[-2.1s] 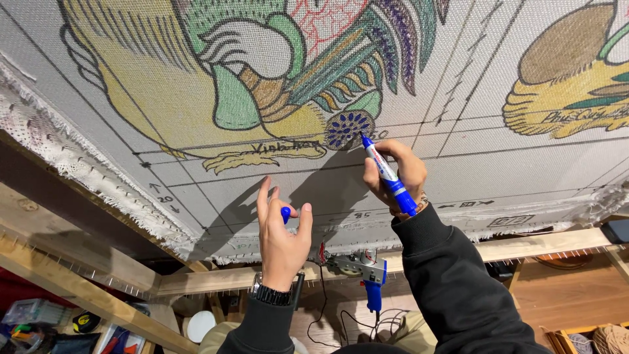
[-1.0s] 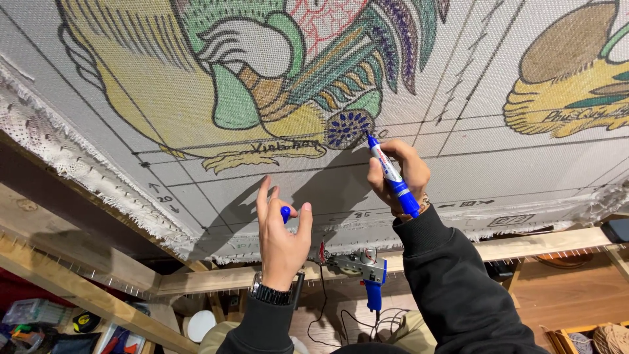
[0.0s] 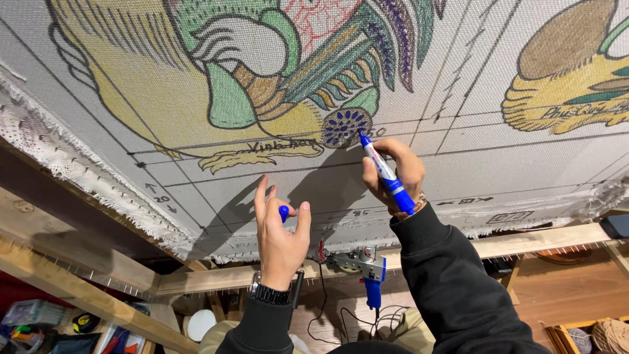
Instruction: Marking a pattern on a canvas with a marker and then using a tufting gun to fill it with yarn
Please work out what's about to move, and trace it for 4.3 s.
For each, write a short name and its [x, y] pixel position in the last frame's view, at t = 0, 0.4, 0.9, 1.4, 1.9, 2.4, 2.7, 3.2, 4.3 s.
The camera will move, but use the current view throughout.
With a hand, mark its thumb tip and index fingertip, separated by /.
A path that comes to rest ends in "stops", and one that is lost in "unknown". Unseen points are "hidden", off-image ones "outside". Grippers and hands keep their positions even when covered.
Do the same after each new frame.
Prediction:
blue and white marker: [386, 173] [389, 174] [387, 172] [392, 172] [388, 180] [378, 183] stops
right hand: [365, 157]/[376, 144] [367, 157]/[378, 145] [367, 157]/[376, 144] [371, 156]/[382, 144] [367, 165]/[378, 151] [356, 171]/[363, 158] stops

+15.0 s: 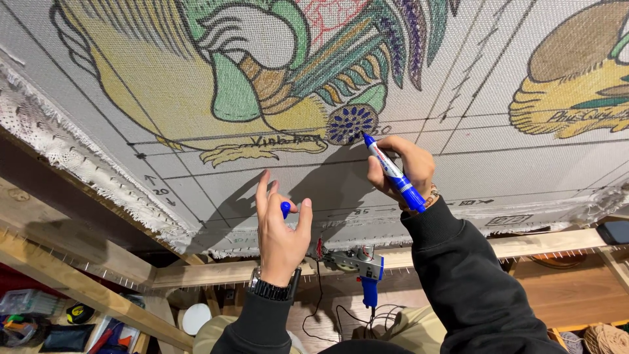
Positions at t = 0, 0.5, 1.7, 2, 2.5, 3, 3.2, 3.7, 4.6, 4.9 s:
blue and white marker: [393, 172] [396, 173] [393, 172] [394, 173] [396, 174] [396, 174] [394, 173] [397, 173] [378, 180] [378, 179]
right hand: [370, 156]/[378, 143] [374, 156]/[381, 143] [368, 157]/[376, 144] [370, 156]/[376, 143] [372, 158]/[380, 146] [373, 157]/[379, 146] [370, 158]/[377, 145] [374, 158]/[381, 146] [356, 167]/[361, 154] [357, 165]/[364, 153]

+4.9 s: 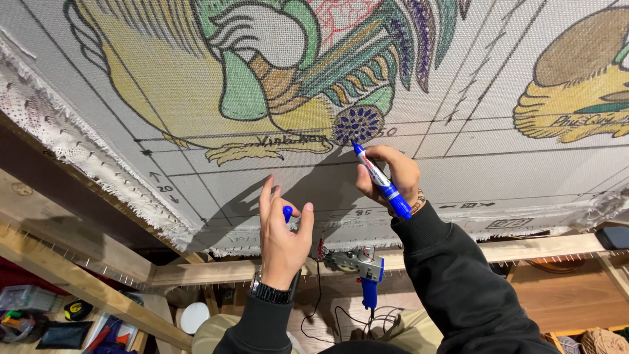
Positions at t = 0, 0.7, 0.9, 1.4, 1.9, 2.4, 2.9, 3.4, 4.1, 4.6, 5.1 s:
left hand: [308, 206]/[296, 218] [307, 206]/[296, 217] [308, 205]/[297, 217] [308, 207]/[297, 217] [308, 206]/[297, 218] [308, 205]/[297, 216] [308, 206]/[297, 217] [308, 206]/[297, 217] [307, 207]/[297, 217] [307, 206]/[297, 217] [294, 206]/[298, 215]

